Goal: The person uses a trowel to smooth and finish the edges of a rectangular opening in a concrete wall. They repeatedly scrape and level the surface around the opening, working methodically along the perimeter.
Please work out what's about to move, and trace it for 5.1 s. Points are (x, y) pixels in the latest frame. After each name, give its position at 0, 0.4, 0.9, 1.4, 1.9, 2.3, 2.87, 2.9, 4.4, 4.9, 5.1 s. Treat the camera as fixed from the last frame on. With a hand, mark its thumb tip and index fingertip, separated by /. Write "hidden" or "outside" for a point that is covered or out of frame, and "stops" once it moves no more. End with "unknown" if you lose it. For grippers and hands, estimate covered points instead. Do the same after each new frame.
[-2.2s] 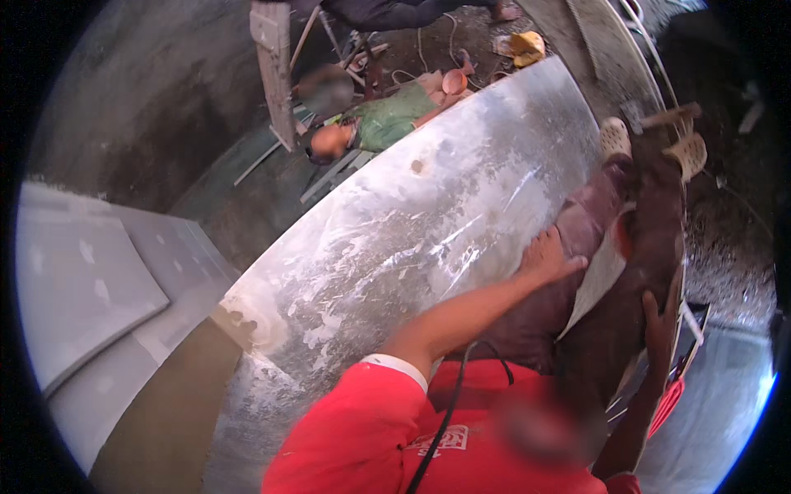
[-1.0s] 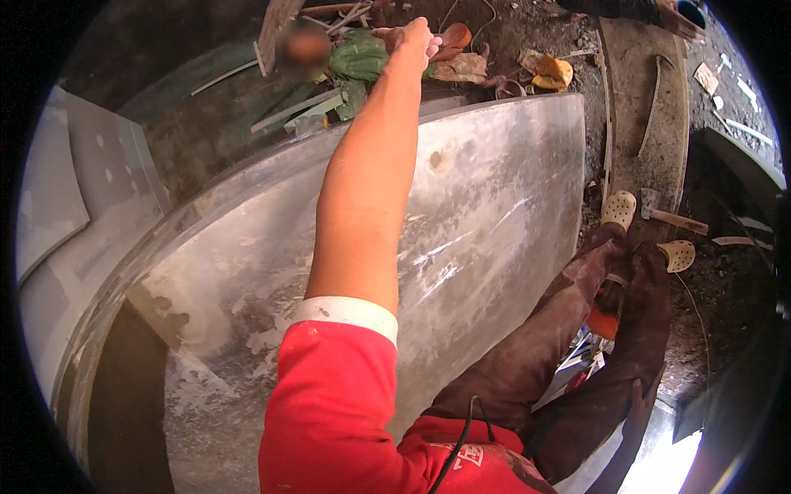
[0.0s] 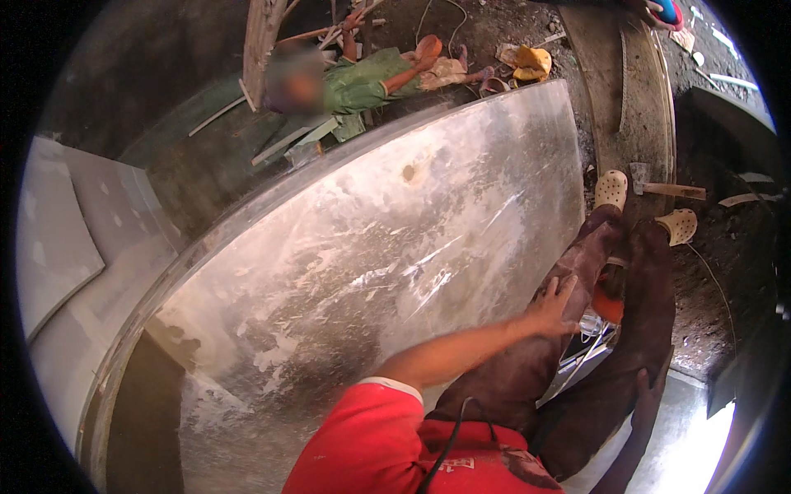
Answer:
left hand: (573, 319)/(571, 277) (576, 319)/(571, 272) (566, 312)/(564, 272) (561, 293)/(558, 249) (532, 263)/(527, 210) (518, 277)/(492, 226) (525, 277)/(486, 244) (526, 280)/(486, 248) outside outside outside

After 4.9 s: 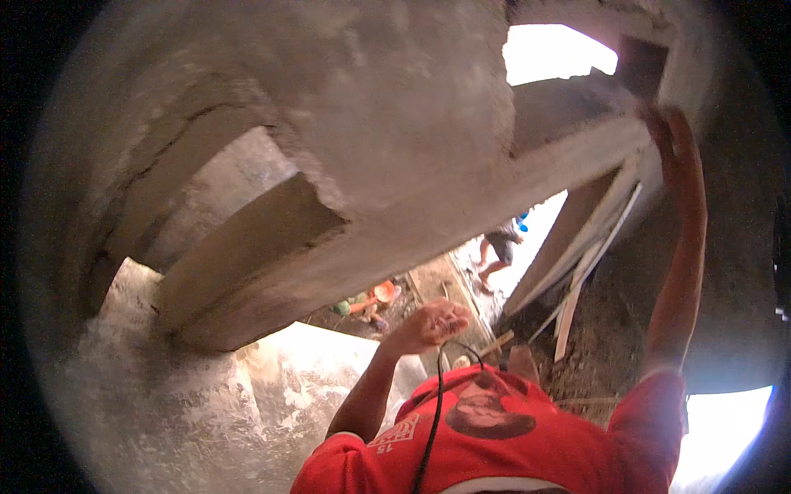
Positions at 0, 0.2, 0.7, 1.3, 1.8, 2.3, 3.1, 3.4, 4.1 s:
metal putty-knife trowel with dark handle: (624, 99) (629, 166) (590, 174) (601, 92) (588, 59) (620, 34) (652, 40) (655, 48) (656, 75)
left hand: (463, 326)/(465, 316) (461, 328)/(463, 310) (490, 276)/(509, 242) (581, 73)/(598, 22) (539, 26)/outside (537, 31)/outside (549, 20)/outside (552, 21)/outside (539, 18)/outside
right hand: (651, 124)/(649, 107) (631, 195)/(637, 178) (587, 206)/(591, 184) (595, 129)/(608, 100) (583, 96)/(595, 64) (615, 58)/(613, 45) (649, 51)/(649, 46) (651, 60)/(650, 53) (657, 92)/(657, 81)

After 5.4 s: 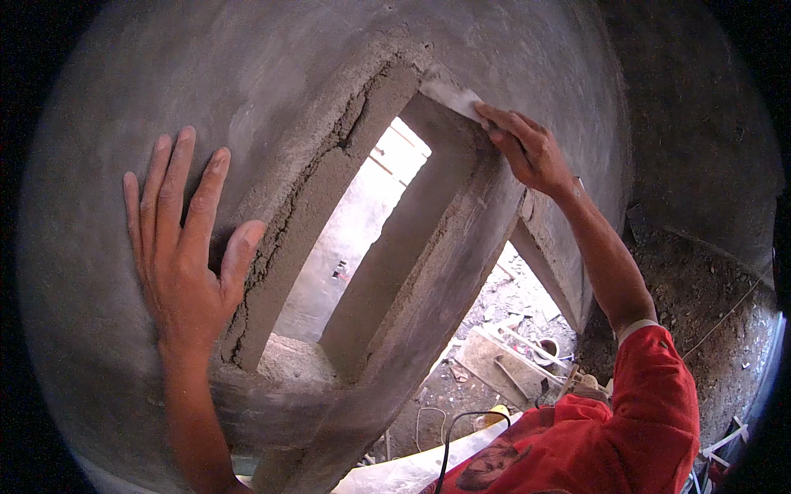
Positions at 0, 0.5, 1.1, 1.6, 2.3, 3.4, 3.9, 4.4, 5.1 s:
metal putty-knife trowel with dark handle: (472, 109) (470, 97) (469, 109) (484, 102) (484, 85) (335, 351) (316, 374) (311, 379) (294, 355)
right hand: (493, 133)/(478, 105) (492, 122)/(476, 98) (489, 134)/(477, 108) (497, 119)/(488, 83) (492, 104)/(481, 65) (346, 382)/(332, 337) (336, 393)/(311, 370) (328, 397)/(303, 377) (315, 382)/(296, 348)

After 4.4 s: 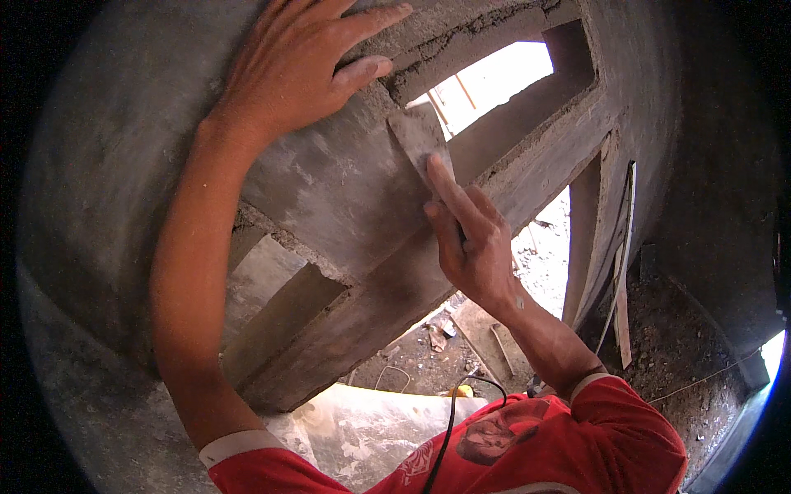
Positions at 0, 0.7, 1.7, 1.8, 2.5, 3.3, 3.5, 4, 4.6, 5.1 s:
metal putty-knife trowel with dark handle: (434, 168) (434, 130) (403, 175) (402, 179) (403, 166) (416, 148) (425, 146) (433, 138) (463, 95) (446, 129)
left hand: (389, 60)/(405, 6) (387, 55)/(405, 23) (384, 65)/(400, 33) (382, 68)/(399, 37) (376, 61)/(394, 34) (368, 59)/(385, 34) (376, 65)/(396, 29) (363, 56)/(396, 30) (352, 59)/(385, 32) (346, 56)/(380, 30)
right hand: (433, 205)/(434, 155) (435, 174)/(444, 122) (396, 184)/(408, 174) (394, 184)/(407, 176) (397, 174)/(403, 166) (409, 159)/(412, 158) (424, 148)/(424, 149) (425, 151)/(425, 151) (454, 107)/(447, 114) (451, 123)/(446, 129)

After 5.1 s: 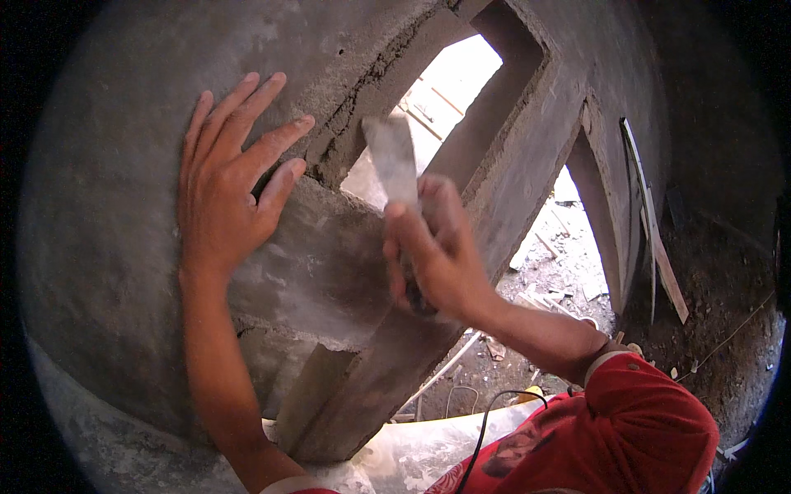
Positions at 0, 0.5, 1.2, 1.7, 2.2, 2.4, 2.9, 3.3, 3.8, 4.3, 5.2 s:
metal putty-knife trowel with dark handle: (399, 188) (426, 121) (443, 71) (433, 103) (424, 123) (436, 93) (446, 59) (463, 107) (404, 136) (444, 159) (451, 141)
right hand: (396, 186)/(404, 183) (416, 129)/(424, 134) (432, 84)/(432, 103) (423, 121)/(427, 129) (421, 122)/(422, 140) (430, 97)/(431, 122) (445, 65)/(445, 79) (465, 122)/(465, 98) (404, 145)/(407, 149) (450, 166)/(448, 177) (455, 143)/(455, 159)

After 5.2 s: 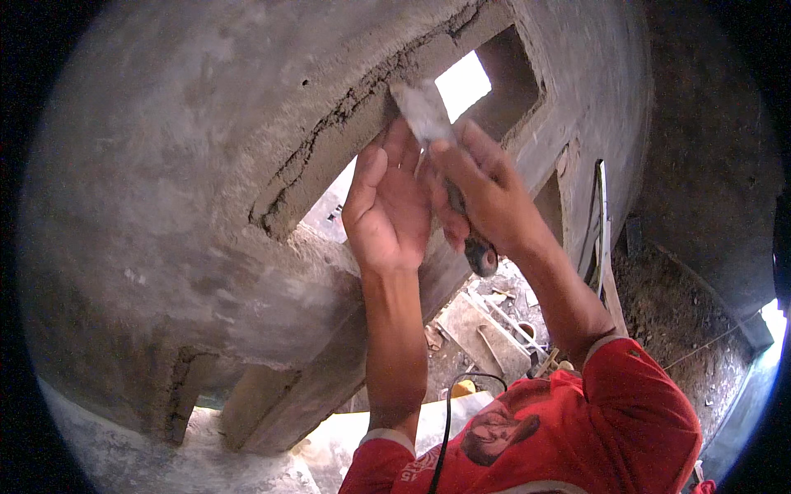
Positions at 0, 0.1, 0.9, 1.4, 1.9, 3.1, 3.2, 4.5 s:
metal putty-knife trowel with dark handle: (435, 133) (436, 128) (442, 98) (426, 162) (415, 166) (443, 120) (440, 145) (477, 101)
left hand: (367, 150)/(390, 107) (366, 151)/(390, 107) (360, 156)/(377, 113) (356, 164)/(376, 123) (357, 166)/(385, 127) (365, 153)/(393, 111) (370, 152)/(395, 110) (389, 141)/(406, 105)
right hand: (439, 137)/(434, 151) (440, 138)/(434, 153) (445, 115)/(437, 131) (427, 173)/(420, 174) (421, 163)/(409, 163) (446, 128)/(432, 143) (444, 150)/(430, 157) (483, 94)/(476, 116)

